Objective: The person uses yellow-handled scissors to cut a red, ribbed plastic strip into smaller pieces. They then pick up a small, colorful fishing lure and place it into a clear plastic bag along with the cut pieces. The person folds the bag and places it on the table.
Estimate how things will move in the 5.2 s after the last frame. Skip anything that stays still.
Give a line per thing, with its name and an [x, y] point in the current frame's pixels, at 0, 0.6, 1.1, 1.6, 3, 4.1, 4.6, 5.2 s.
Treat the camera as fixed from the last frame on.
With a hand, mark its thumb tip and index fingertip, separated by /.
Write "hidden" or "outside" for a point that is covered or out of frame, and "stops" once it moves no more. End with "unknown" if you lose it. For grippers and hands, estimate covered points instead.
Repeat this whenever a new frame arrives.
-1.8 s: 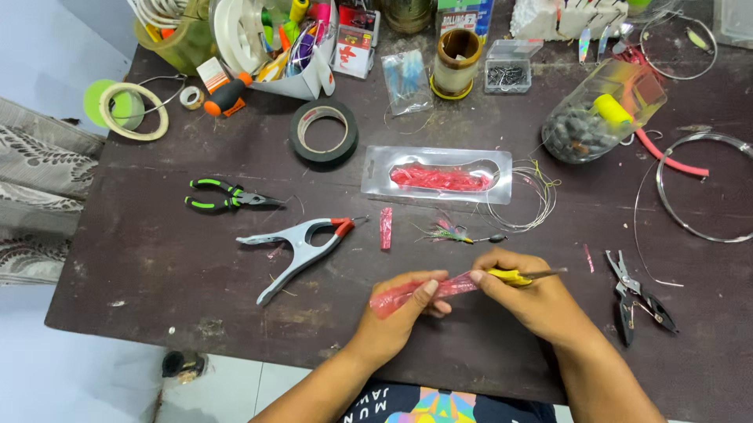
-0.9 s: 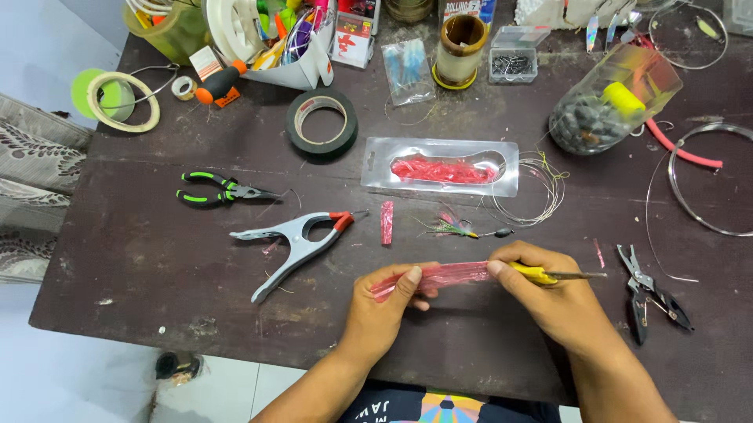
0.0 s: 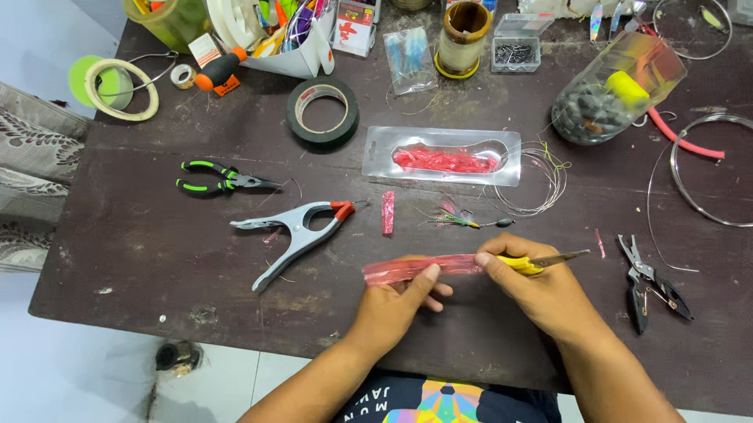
yellow-handled scissors: [529, 264] [532, 261] [530, 260] [527, 244] [468, 306] [429, 295] [426, 301] [488, 284]
long red ribbed plastic strip: [424, 267] [427, 263] [427, 264] [415, 252] [414, 240] [419, 247] [412, 239] [456, 249]
left hand: [435, 269]/[443, 270] [427, 258]/[441, 265] [430, 261]/[441, 264] [413, 251]/[426, 254] [399, 241]/[399, 244] [405, 246]/[406, 253] [398, 240]/[398, 252] [440, 254]/[455, 250]
right hand: [479, 258]/[479, 271] [484, 253]/[485, 271] [482, 253]/[476, 262] [520, 248]/[507, 238] [450, 338]/[444, 307] [414, 326]/[411, 300] [414, 331]/[407, 302] [460, 257]/[448, 229]

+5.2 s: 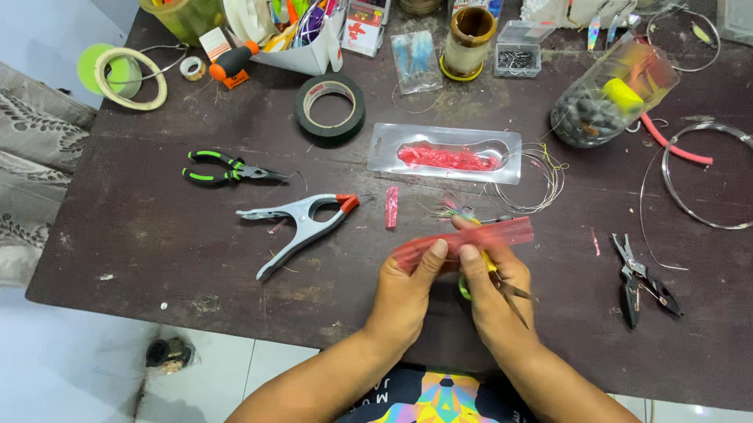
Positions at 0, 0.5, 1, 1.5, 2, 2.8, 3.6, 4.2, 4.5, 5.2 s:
yellow-handled scissors: [492, 275] [497, 266] [485, 268] [486, 271] [504, 259] [514, 252] [516, 247] [506, 286] [487, 286] [453, 299]
long red ribbed plastic strip: [461, 241] [462, 253] [449, 265] [455, 259] [450, 251] [456, 249] [452, 243] [421, 221] [418, 219] [409, 216]
left hand: [446, 245]/[460, 242] [449, 253]/[466, 238] [415, 244]/[464, 236] [445, 251]/[465, 236] [449, 261]/[451, 216] [443, 252]/[453, 212] [454, 241]/[459, 242] [416, 221]/[426, 221] [412, 220]/[423, 219] [404, 216]/[416, 214]
right hand: [465, 249]/[453, 223] [478, 241]/[476, 206] [482, 236]/[457, 205] [458, 254]/[457, 208] [464, 260]/[462, 251] [472, 247]/[471, 253] [473, 243]/[475, 247] [481, 265]/[459, 275] [457, 291]/[451, 286] [454, 340]/[424, 310]

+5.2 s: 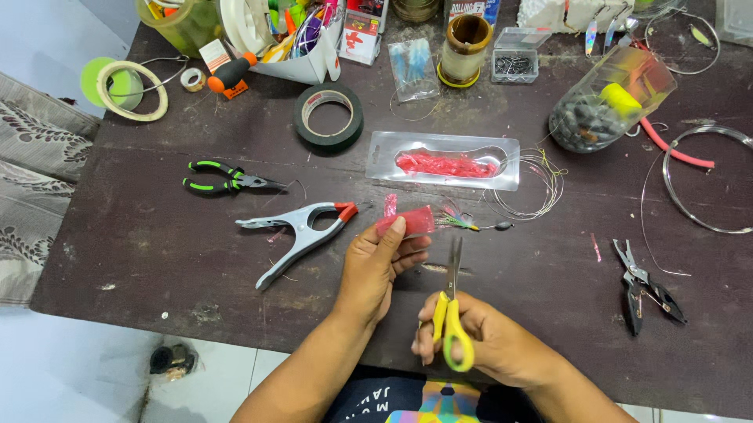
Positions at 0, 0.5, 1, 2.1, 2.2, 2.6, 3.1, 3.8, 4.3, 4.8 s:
yellow-handled scissors: [451, 308] [445, 296] [456, 284] [503, 279] [520, 276] [515, 249] [545, 258] [533, 243] [526, 246] [521, 246]
long red ribbed plastic strip: [407, 223] [410, 226] [425, 238] [417, 241] [418, 241] [418, 240] [394, 230] [260, 18] [277, 32] [277, 41]
left hand: [402, 223]/[414, 221] [403, 227]/[416, 227] [419, 241]/[435, 240] [410, 243]/[424, 242] [411, 241]/[422, 240] [414, 243]/[421, 241] [389, 233]/[397, 227] [249, 23]/[250, 17] [262, 42]/[276, 38] [262, 46]/[272, 32]
right hand: [451, 350]/[422, 319] [466, 325]/[415, 315] [476, 311]/[419, 299] [504, 316]/[474, 295] [510, 318]/[487, 289] [511, 283]/[491, 236] [515, 256]/[499, 254] [504, 242]/[496, 234] [498, 242]/[490, 239] [495, 241]/[486, 237]

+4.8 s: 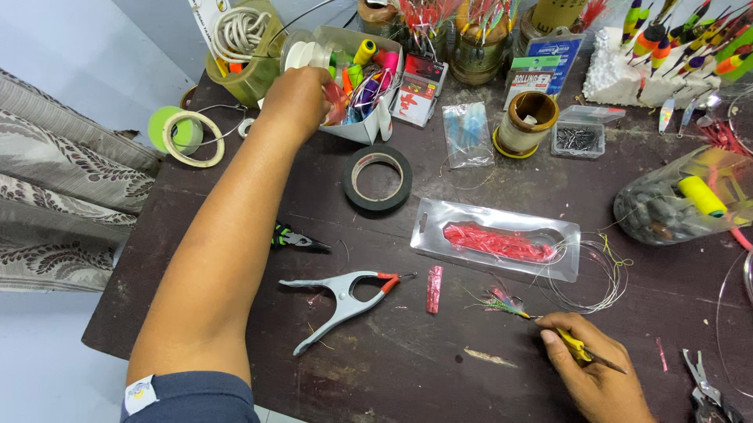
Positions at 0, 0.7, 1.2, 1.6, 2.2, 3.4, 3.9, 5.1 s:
yellow-handled scissors: [578, 348] [586, 347] [595, 351] [587, 365] [593, 361] [571, 358] [567, 361] [584, 354]
long red ribbed plastic strip: [333, 101] [336, 107] [337, 118] stops
short red plastic strip: [434, 289] [434, 289] [434, 289] [434, 291] [456, 305] [477, 278] [487, 290] [451, 259]
left hand: [319, 107]/[329, 93] [318, 114]/[327, 86] [403, 234]/[388, 229] [447, 319]/[427, 299] [437, 318]/[441, 309] [466, 288]/[469, 302] [472, 299]/[473, 293] [442, 274]/[431, 261]
right hand: [547, 337]/[537, 329] [556, 339]/[549, 323] [565, 347]/[560, 325] [566, 360]/[558, 337] [576, 355]/[569, 336] [559, 363]/[556, 342] [552, 361]/[554, 347] [576, 361]/[585, 337]

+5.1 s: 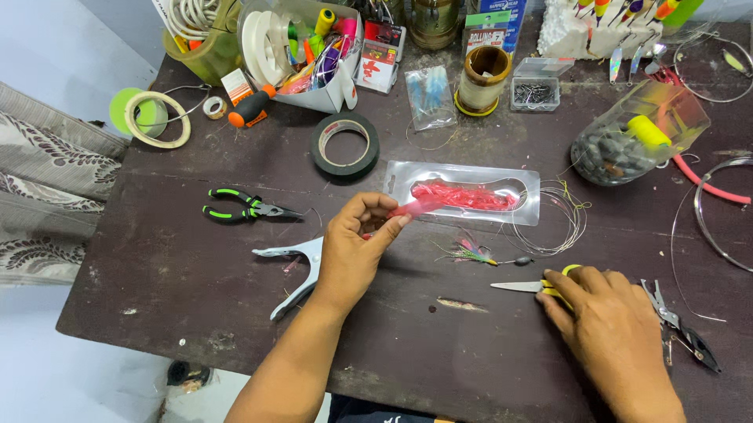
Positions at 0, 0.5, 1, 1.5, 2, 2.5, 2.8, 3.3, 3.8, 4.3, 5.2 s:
yellow-handled scissors: [547, 287] [566, 290] stops
short red plastic strip: [416, 208] [453, 230] [462, 238] [467, 245] [457, 250] [440, 244] stops
left hand: [407, 219]/[396, 208] [436, 238]/[437, 236] [459, 256]/[452, 230] [458, 255]/[450, 239] [456, 252]/[458, 247] [449, 252]/[434, 231] [455, 258]/[434, 229] [448, 246]/[450, 238] [456, 253]/[449, 249] [448, 245]/[446, 239] [457, 251]/[444, 247]
right hand: [542, 297]/[550, 275] [495, 296]/[490, 273] [463, 244]/[456, 242] [461, 250]/[459, 250] [456, 265]/[457, 263] [442, 269]/[448, 259] [440, 271]/[444, 264] [454, 259]/[452, 258] [449, 265]/[448, 251] [449, 261]/[447, 258] [455, 257]/[453, 254]

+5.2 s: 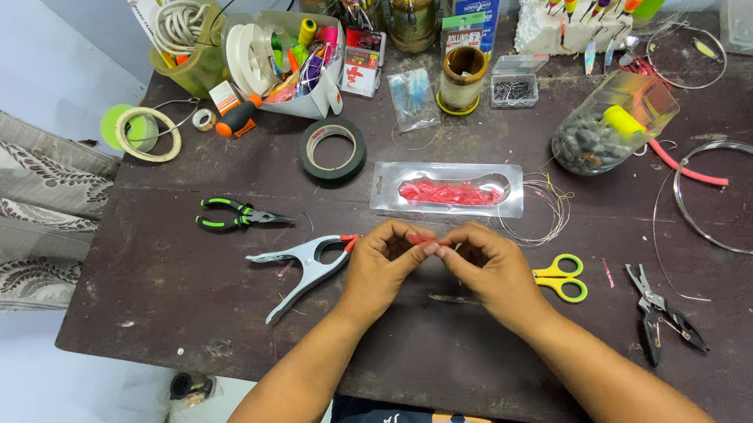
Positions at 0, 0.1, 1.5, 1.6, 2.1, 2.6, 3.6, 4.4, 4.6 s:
left hand: [440, 245]/[427, 242] [436, 242]/[425, 236] [430, 241]/[420, 235] [429, 238]/[419, 235] [431, 235]/[430, 227] [431, 236]/[433, 227] [441, 243]/[441, 231] [439, 246]/[428, 247] [437, 241]/[433, 240]
right hand: [439, 251]/[437, 249] [443, 250]/[441, 250] [446, 236]/[437, 239] [446, 238]/[438, 240] [438, 246]/[432, 244] [438, 247]/[433, 249] [436, 255]/[432, 257] stops

